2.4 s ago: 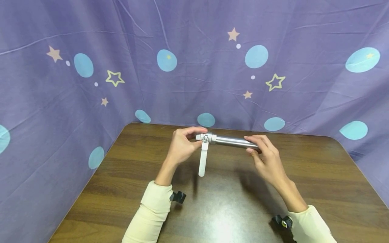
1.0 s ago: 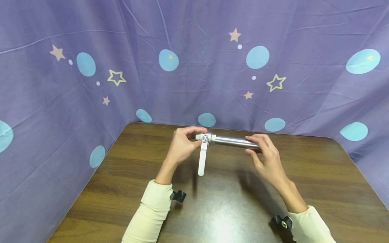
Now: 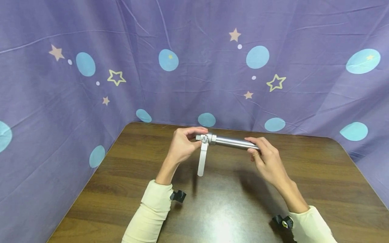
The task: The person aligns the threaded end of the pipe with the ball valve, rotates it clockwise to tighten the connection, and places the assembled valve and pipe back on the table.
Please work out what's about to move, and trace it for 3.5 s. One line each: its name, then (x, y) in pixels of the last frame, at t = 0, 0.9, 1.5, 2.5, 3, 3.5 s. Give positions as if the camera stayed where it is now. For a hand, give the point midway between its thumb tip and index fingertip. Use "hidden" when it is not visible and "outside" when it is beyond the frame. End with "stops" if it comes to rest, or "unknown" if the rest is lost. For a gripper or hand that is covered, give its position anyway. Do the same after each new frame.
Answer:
ball valve with white lever handle: (205, 140) (205, 139) (205, 139) (205, 141) (202, 148) (201, 159)
threaded steel pipe: (238, 144) (239, 143) (239, 143) (237, 145) (234, 153) (232, 164)
left hand: (200, 138) (201, 137) (201, 137) (200, 138) (197, 146) (196, 156)
right hand: (242, 144) (241, 144) (241, 145) (240, 146) (237, 155) (233, 165)

